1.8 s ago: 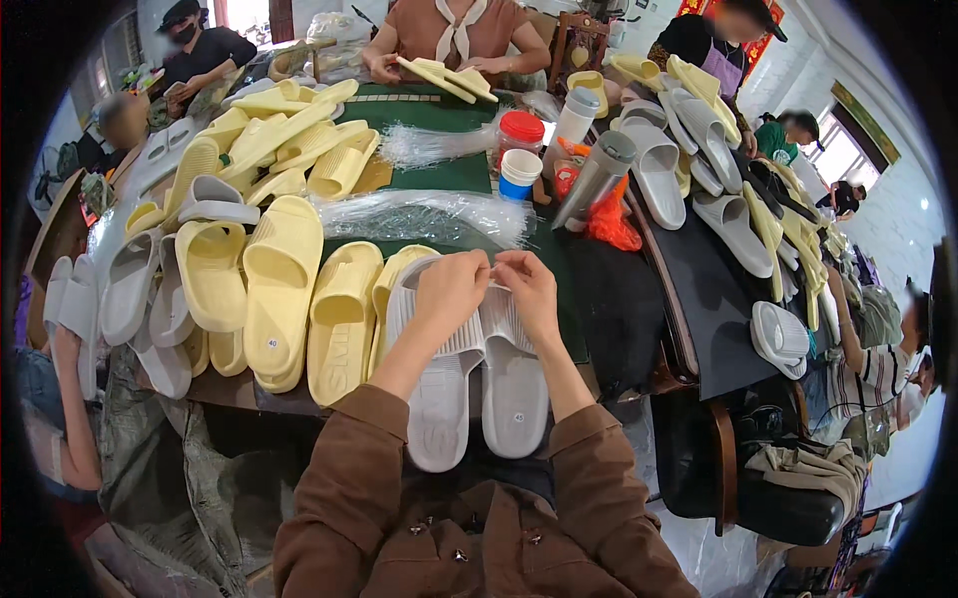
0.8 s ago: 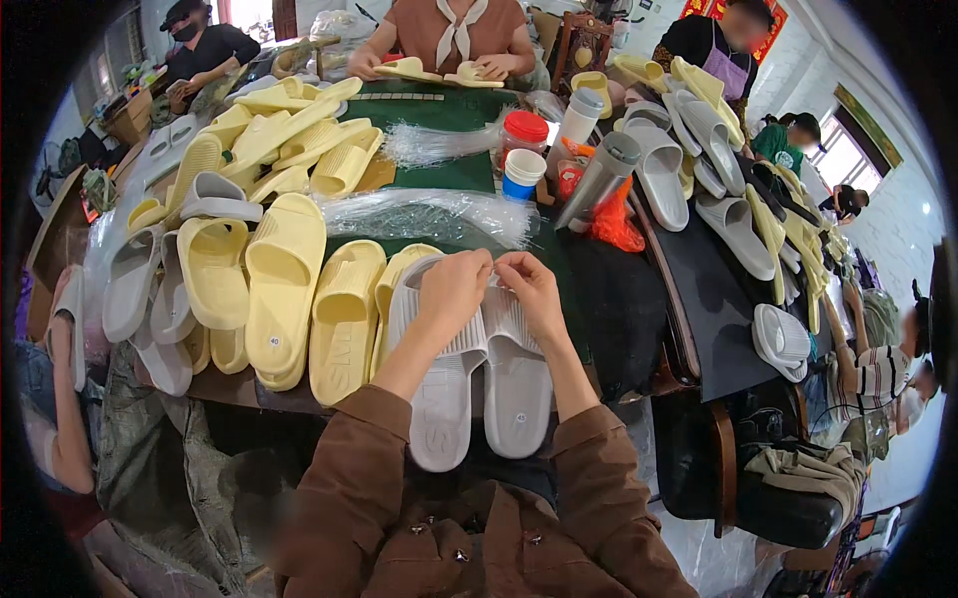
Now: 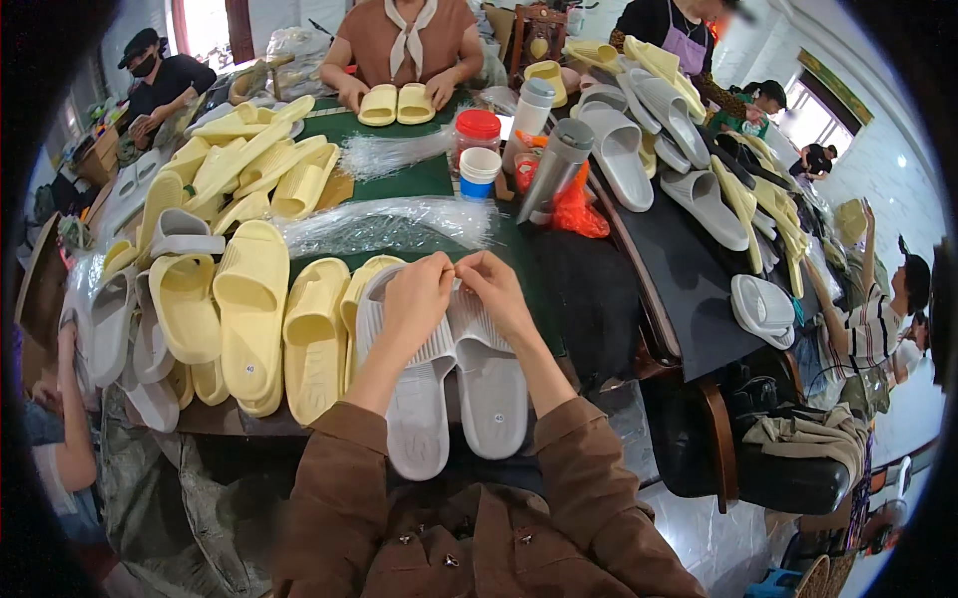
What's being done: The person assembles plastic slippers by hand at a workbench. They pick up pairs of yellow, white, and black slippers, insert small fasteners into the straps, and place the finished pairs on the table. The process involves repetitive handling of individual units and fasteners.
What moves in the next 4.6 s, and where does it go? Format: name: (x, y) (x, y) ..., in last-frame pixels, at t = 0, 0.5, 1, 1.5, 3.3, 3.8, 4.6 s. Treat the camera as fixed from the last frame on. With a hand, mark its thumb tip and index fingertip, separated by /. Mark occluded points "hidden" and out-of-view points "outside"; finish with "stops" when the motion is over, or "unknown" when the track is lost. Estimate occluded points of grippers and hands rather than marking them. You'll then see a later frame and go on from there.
light gray ribbed slipper: (762, 315) (762, 315) (762, 315) (762, 315) (756, 322) (707, 322) (696, 320)
light gray ribbed slipper: (763, 299) (763, 299) (763, 299) (763, 299) (789, 303) (686, 255) (666, 262)
left hand: (448, 273)/(444, 271) (480, 333)/(484, 313) (462, 354)/(473, 324) (460, 350)/(470, 322) (460, 351)/(473, 321) (465, 351)/(473, 320) (468, 353)/(475, 321)
right hand: (461, 266)/(459, 269) (472, 259)/(470, 259) (489, 249)/(487, 251) (487, 252)/(488, 251) (753, 349)/(794, 337) (735, 341)/(752, 300) (730, 352)/(726, 335)

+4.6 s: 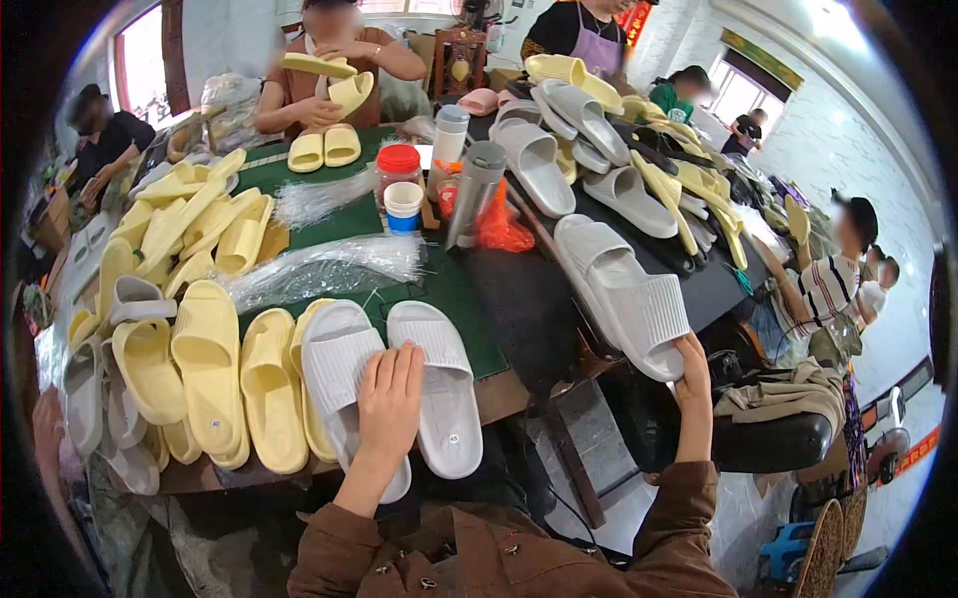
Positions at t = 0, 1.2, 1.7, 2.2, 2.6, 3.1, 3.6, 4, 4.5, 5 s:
light gray ribbed slipper: (636, 311) (328, 410) (293, 415) (271, 423) (217, 403) (359, 400) (380, 407) (418, 389) (372, 393) (398, 392)
light gray ribbed slipper: (596, 262) (450, 413) (436, 415) (442, 438) (488, 351) (457, 399) (448, 408) (466, 377) (433, 384) (457, 381)
left hand: (413, 382)/(414, 350) (256, 435)/(272, 403) (214, 445)/(231, 406) (198, 468)/(204, 406) (142, 456)/(145, 418) (304, 330)/(299, 308) (325, 323)/(331, 310) (361, 309)/(367, 298) (330, 301)/(338, 288) (349, 297)/(356, 284)
right hand: (675, 335)/(669, 319) (527, 379)/(516, 356) (532, 367)/(520, 356) (543, 391)/(533, 372) (619, 329)/(609, 316) (479, 300)/(471, 293) (406, 315)/(406, 312) (432, 292)/(430, 290) (409, 290)/(406, 287) (433, 288)/(431, 285)

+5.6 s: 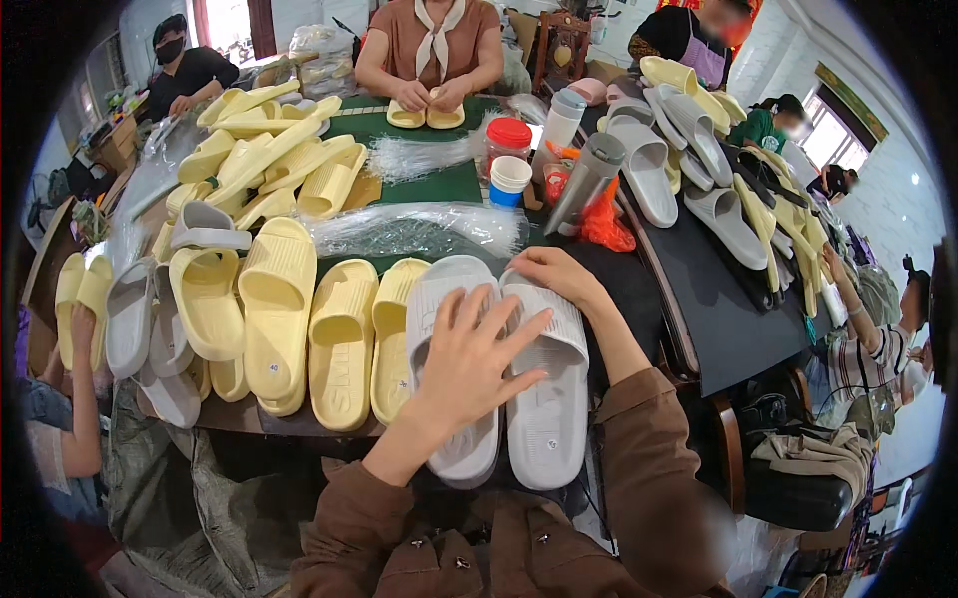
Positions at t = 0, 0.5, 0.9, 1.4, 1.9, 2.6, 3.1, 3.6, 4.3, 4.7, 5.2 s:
light gray ribbed slipper: (454, 366) (455, 364) (456, 364) (460, 362) (457, 355) (459, 358) (459, 358) (459, 358) (459, 358) (459, 358) (457, 347)
light gray ribbed slipper: (545, 377) (551, 367) (551, 367) (551, 367) (551, 367) (551, 367) (551, 367) (551, 367) (551, 367) (551, 367) (552, 357)
thin clear plastic fastener: hidden (527, 245) (569, 230) (668, 218) (729, 259) (521, 486) (547, 444) (509, 421) (521, 388) (542, 405) (516, 387)
left hand: (530, 363)/(543, 315) (515, 358)/(540, 325) (514, 359)/(540, 326) (515, 357)/(542, 325) (515, 356)/(533, 324) (389, 350)/(429, 329) (530, 454)/(537, 458) (509, 438)/(503, 405) (474, 441)/(495, 416) (450, 434)/(458, 396) (510, 387)/(459, 327)
right hand: (518, 262)/(513, 266) (532, 252)/(536, 248) (587, 213)/(584, 215) (710, 213)/(702, 215) (777, 287)/(763, 278) (563, 478)/(548, 488) (577, 427)/(553, 433) (542, 417)/(518, 415) (569, 402)/(549, 388) (579, 410)/(567, 404) (533, 369)/(528, 349)

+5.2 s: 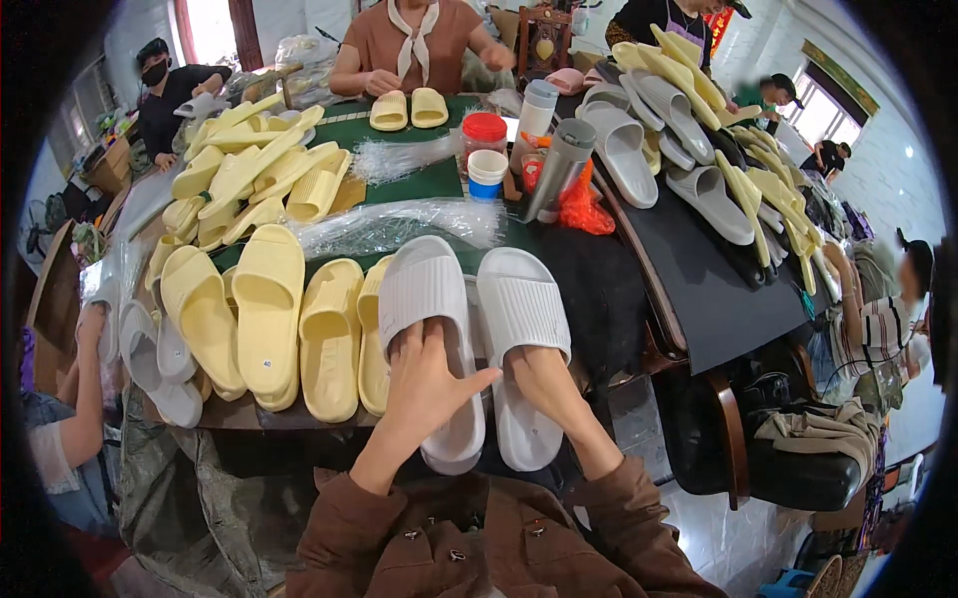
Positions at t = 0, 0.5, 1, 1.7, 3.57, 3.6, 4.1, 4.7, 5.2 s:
light gray ribbed slipper: (428, 336) (437, 342) (430, 343) (437, 343) (429, 344) (429, 343) (431, 374) stops
light gray ribbed slipper: (524, 341) (525, 345) (513, 343) (507, 376) stops
thin clear plastic fastener: (495, 374) (503, 381) (485, 374) (466, 266) (460, 263) (463, 262) (457, 238) (447, 247) (446, 251)
left hand: (486, 373)/(433, 318) (509, 383)/(462, 333) (491, 368)/(462, 331) (495, 354)/(464, 328) (456, 364)/(441, 342) (449, 355)/(438, 334) (457, 247)/(451, 238) (439, 246)/(444, 248) (446, 257)/(453, 255)
right hand: (511, 355)/(505, 336) (502, 343)/(494, 326) (497, 374)/(495, 364) (464, 257)/(468, 246) (461, 234)/(459, 234) (461, 234)/(459, 234) (465, 240)/(461, 233) (471, 246)/(463, 238) (461, 255)/(458, 243)

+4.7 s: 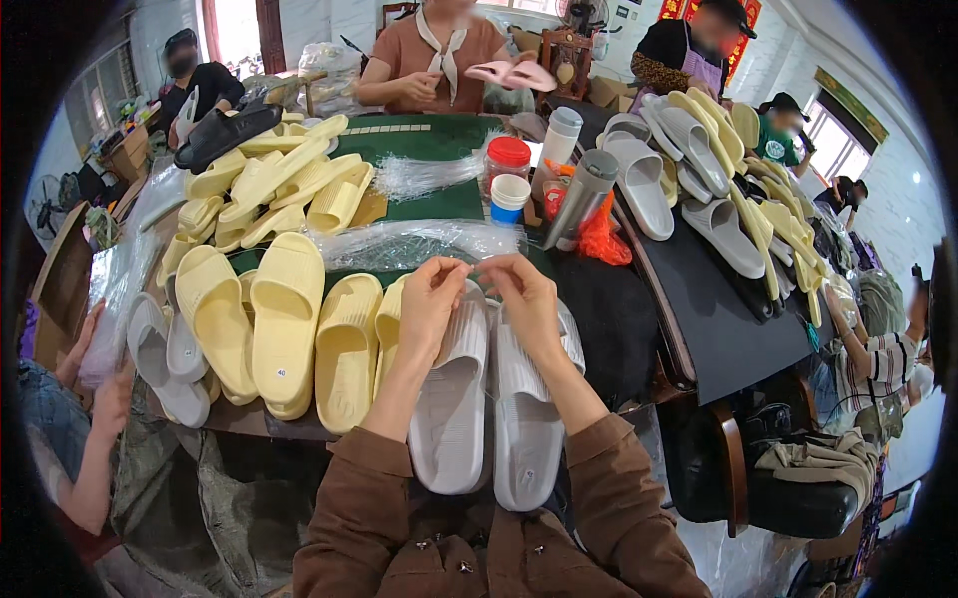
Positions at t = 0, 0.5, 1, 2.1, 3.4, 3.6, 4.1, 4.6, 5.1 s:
thin clear plastic fastener: (472, 271) (470, 274) (482, 273) (474, 278) (473, 278) (478, 277) (477, 281) (481, 280) (498, 296)
left hand: (465, 269)/(469, 271) (470, 279)/(476, 278) (477, 281)/(478, 281) (465, 271)/(469, 278) (471, 278)/(473, 284) (476, 279)/(477, 283) (470, 278)/(470, 282) (475, 281)/(473, 280) (473, 410)/(464, 391)
right hand: (496, 271)/(488, 262) (486, 279)/(483, 267) (488, 277)/(488, 269) (484, 281)/(486, 274) (482, 282)/(479, 274) (486, 282)/(486, 275) (483, 288)/(487, 280) (487, 287)/(493, 279) (504, 274)/(506, 272)

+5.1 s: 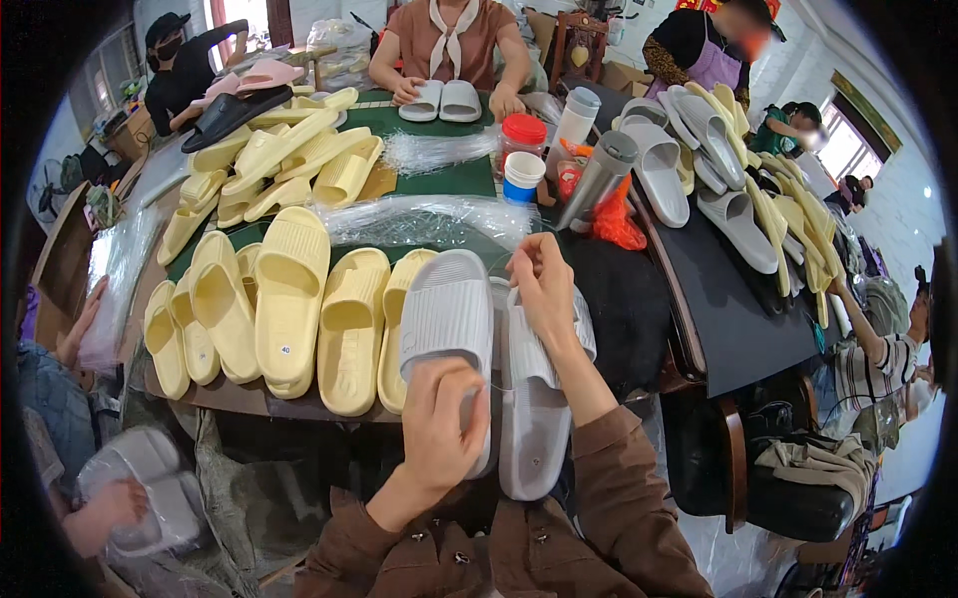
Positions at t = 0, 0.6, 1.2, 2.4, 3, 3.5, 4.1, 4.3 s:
gray slide slipper: (737, 230) (737, 230) (737, 230) (743, 238) (769, 350) (731, 325) (695, 325) (696, 327)
thin clear plastic fastener: (510, 275) (529, 270) (543, 273) hidden hidden hidden hidden hidden
left hand: (483, 393)/(475, 373) (524, 388)/(489, 346) (504, 390)/(487, 372) (499, 391)/(479, 372) (500, 386)/(479, 366) (497, 391)/(472, 356) (500, 389)/(480, 371) (502, 391)/(484, 374)
right hand: (517, 252)/(519, 250) (542, 243)/(542, 241) (558, 269)/(557, 263) (770, 284)/(764, 277) (827, 409)/(820, 402) (764, 321)/(766, 306) (718, 290)/(708, 256) (700, 286)/(695, 256)

